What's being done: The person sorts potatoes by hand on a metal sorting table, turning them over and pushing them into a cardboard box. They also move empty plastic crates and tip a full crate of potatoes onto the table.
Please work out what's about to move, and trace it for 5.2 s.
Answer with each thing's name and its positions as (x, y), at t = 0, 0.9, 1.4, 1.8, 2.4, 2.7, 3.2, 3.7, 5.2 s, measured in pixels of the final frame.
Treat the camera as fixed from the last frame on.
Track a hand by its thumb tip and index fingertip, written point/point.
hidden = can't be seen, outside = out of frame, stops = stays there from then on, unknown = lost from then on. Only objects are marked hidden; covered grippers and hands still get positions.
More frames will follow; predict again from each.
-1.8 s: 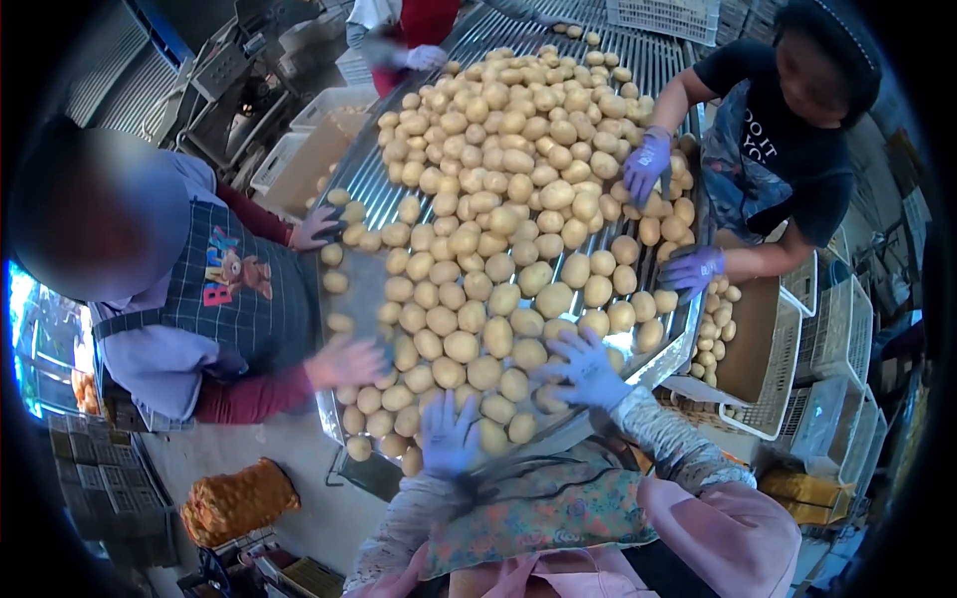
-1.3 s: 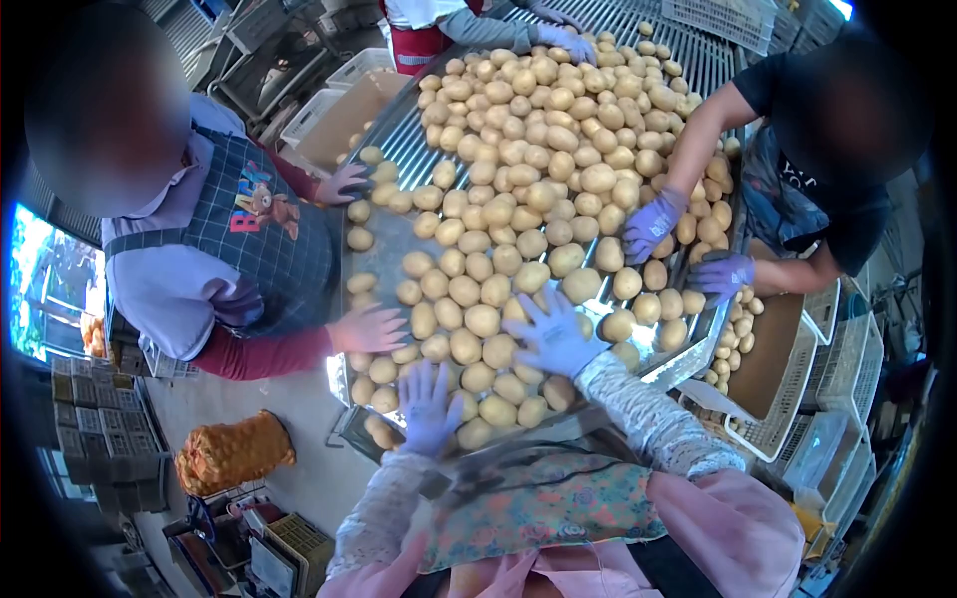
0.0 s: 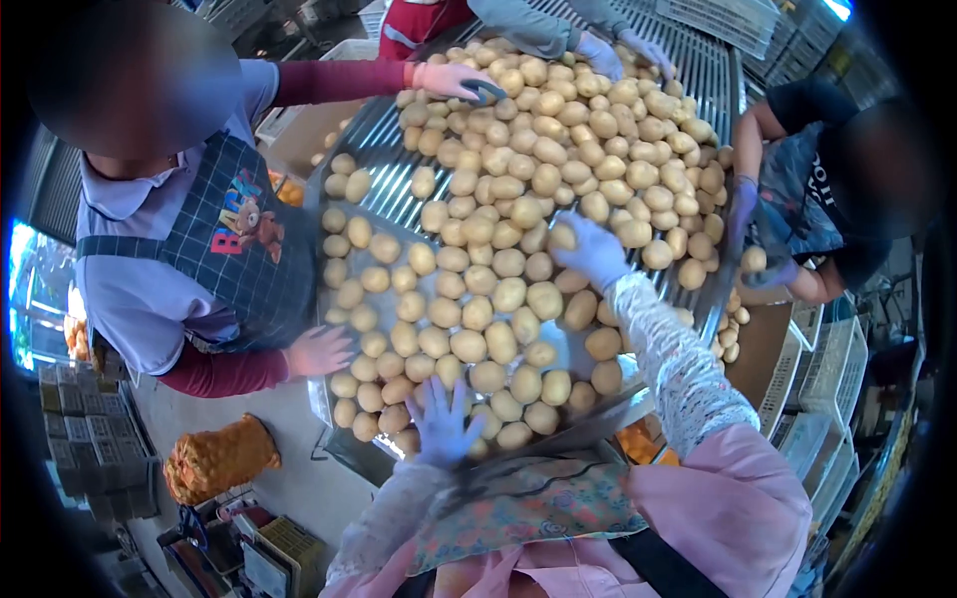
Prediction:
left hand: (480, 417)/(459, 384) (469, 436)/(449, 400) (445, 388)/(419, 359) (418, 441)/(402, 410) (447, 413)/(421, 378) (484, 412)/(457, 374) (432, 409)/(411, 375) (416, 463)/(394, 429) (409, 418)/(390, 392)
right hand: (555, 253)/(560, 217) (617, 422)/(616, 393) (467, 472)/(444, 458) (496, 439)/(471, 415) (506, 316)/(505, 278) (536, 383)/(527, 348) (466, 439)/(453, 410) (550, 400)/(542, 358) (454, 446)/(430, 421)

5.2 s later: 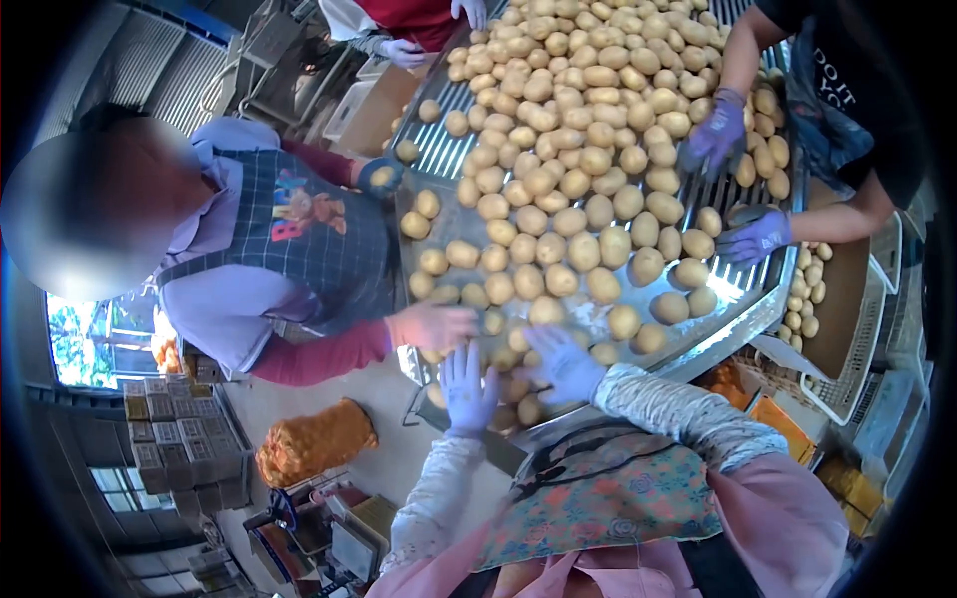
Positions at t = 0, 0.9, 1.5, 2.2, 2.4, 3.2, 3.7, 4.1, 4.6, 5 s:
yellow potato: hidden hidden hidden hidden hidden (632, 298) (642, 307) (779, 341) hidden hidden
left hand: (494, 371)/(474, 345) (540, 398)/(524, 366) (611, 332)/(591, 293) (547, 394)/(534, 355) (539, 331)/(502, 307) (568, 233)/(544, 212) (557, 268)/(572, 245) (601, 394)/(606, 355) (578, 380)/(560, 340) (559, 370)/(533, 340)
right hand: (541, 397)/(516, 372) (665, 273)/(655, 254) (767, 303)/(770, 267) (646, 308)/(653, 301) (588, 227)/(581, 208) (647, 328)/(643, 306) (634, 339)/(624, 324) (788, 326)/(781, 309) (705, 335)/(706, 304) (677, 348)/(672, 314)

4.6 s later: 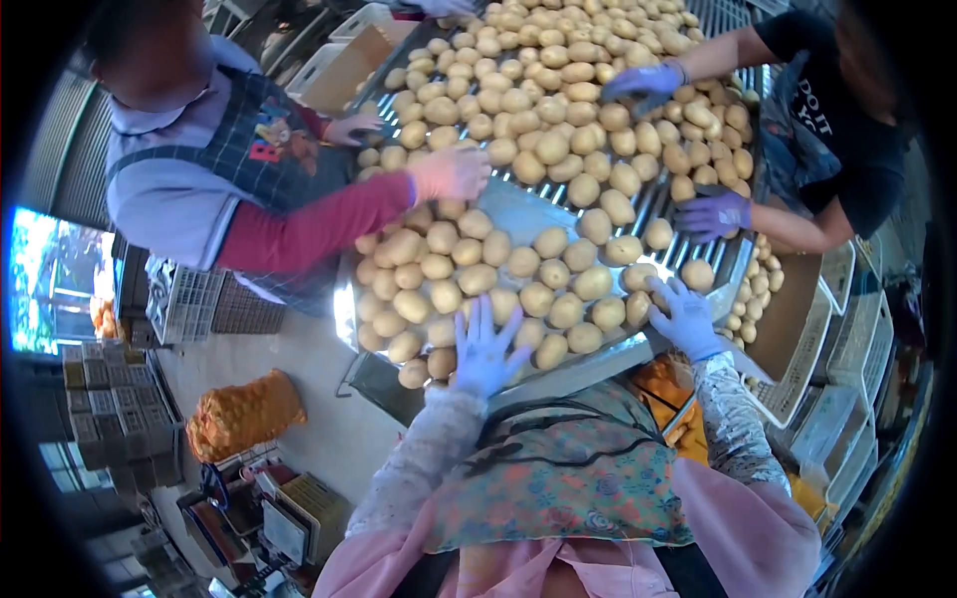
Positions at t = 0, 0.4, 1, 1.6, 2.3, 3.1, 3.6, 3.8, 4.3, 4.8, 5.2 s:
yellow potato: hidden hidden hidden hidden hidden (593, 219) (607, 234) (684, 306) hidden hidden hidden
yellow potato: hidden hidden hidden hidden hidden hidden hidden hidden hidden (598, 157) (567, 164)
left hand: (524, 348)/(510, 306) (506, 337)/(482, 305) (516, 347)/(503, 306) (516, 329)/(492, 293) (489, 387)/(477, 350) (549, 300)/(525, 258) (530, 329)/(503, 292) (504, 313)/(491, 270) (557, 365)/(565, 326) (577, 350)/(565, 304) (489, 292)/(441, 273)
right hand: (653, 314)/(656, 285) (625, 324)/(622, 291) (642, 311)/(642, 272) (560, 358)/(548, 340) (580, 288)/(562, 272) (677, 303)/(693, 267) (591, 246)/(599, 225) (672, 315)/(669, 297) (605, 336)/(606, 290) (601, 135)/(602, 118) (567, 182)/(571, 157)

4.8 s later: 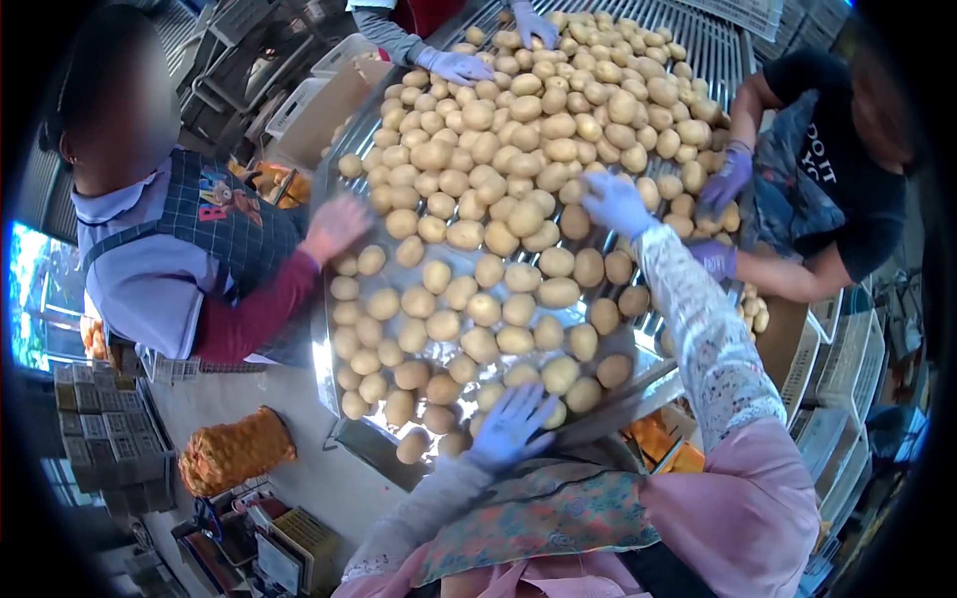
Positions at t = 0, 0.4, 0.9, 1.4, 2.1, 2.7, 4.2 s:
yellow potato: (574, 223) (540, 233) (694, 361) hidden hidden hidden hidden
left hand: (547, 428)/(535, 386) (460, 368)/(412, 351) (432, 405)/(404, 374) (447, 466)/(438, 435) (498, 350)/(477, 318) (436, 441)/(434, 426) (488, 390)/(480, 357)
right hand: (578, 199)/(580, 177) (540, 253)/(545, 223) (676, 377)/(693, 339) (561, 421)/(554, 387) (637, 331)/(645, 294) (508, 403)/(517, 349) (549, 399)/(524, 368)

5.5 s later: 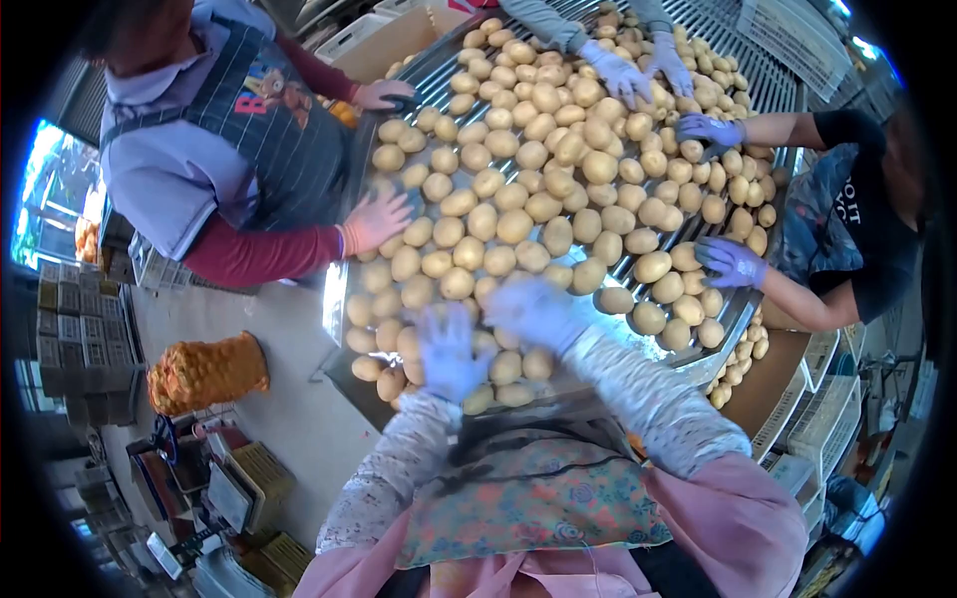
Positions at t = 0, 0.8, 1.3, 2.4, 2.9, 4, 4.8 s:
left hand: (486, 348)/(468, 310) (490, 317)/(466, 279) (426, 365)/(404, 332) (446, 391)/(441, 354) (466, 389)/(458, 349) (478, 343)/(463, 312) (493, 362)/(491, 321)
right hand: (498, 319)/(497, 305) (668, 448)/(670, 417) (515, 336)/(511, 308) (553, 368)/(569, 319) (631, 234)/(641, 212) (558, 388)/(554, 344) (638, 376)/(645, 350)

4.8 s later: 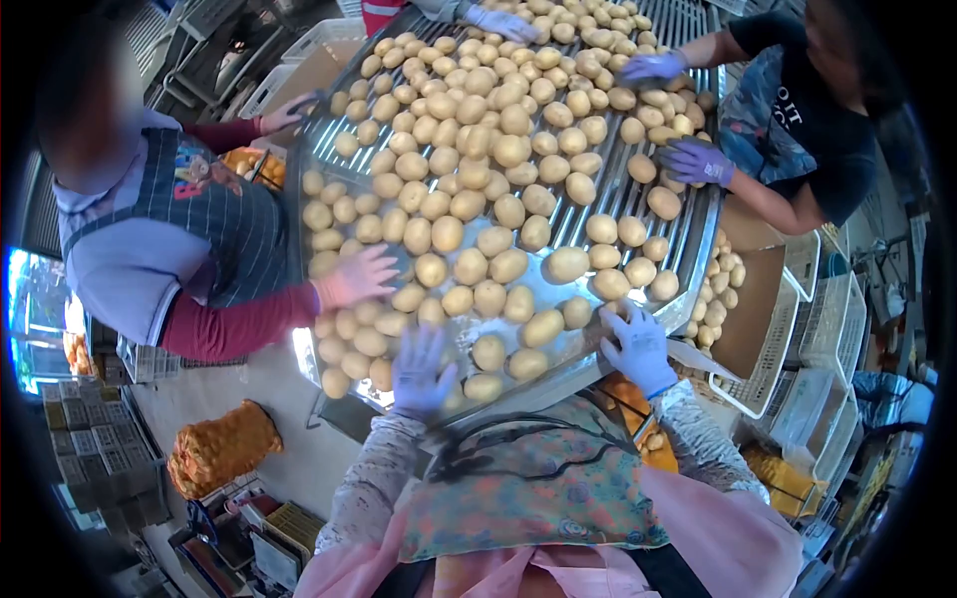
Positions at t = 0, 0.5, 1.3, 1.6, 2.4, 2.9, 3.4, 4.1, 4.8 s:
yellow potato: hidden (717, 301) (746, 332) hidden hidden hidden hidden hidden hidden
yellow potato: hidden hidden hidden hidden hidden (597, 257) (613, 238) hidden hidden
left hand: (457, 365)/(444, 327) (475, 389)/(465, 350) (433, 330)/(402, 307) (482, 370)/(476, 334) (495, 332)/(467, 297) (442, 386)/(411, 352) (458, 343)/(437, 310) stops
right hand: (603, 340)/(601, 313) (714, 300)/(728, 275) (730, 327)/(751, 310) (669, 262)/(678, 222) (661, 350)/(674, 309) (551, 321)/(550, 303) (602, 257)/(607, 228) (597, 290)/(607, 260) (598, 290)/(608, 260)

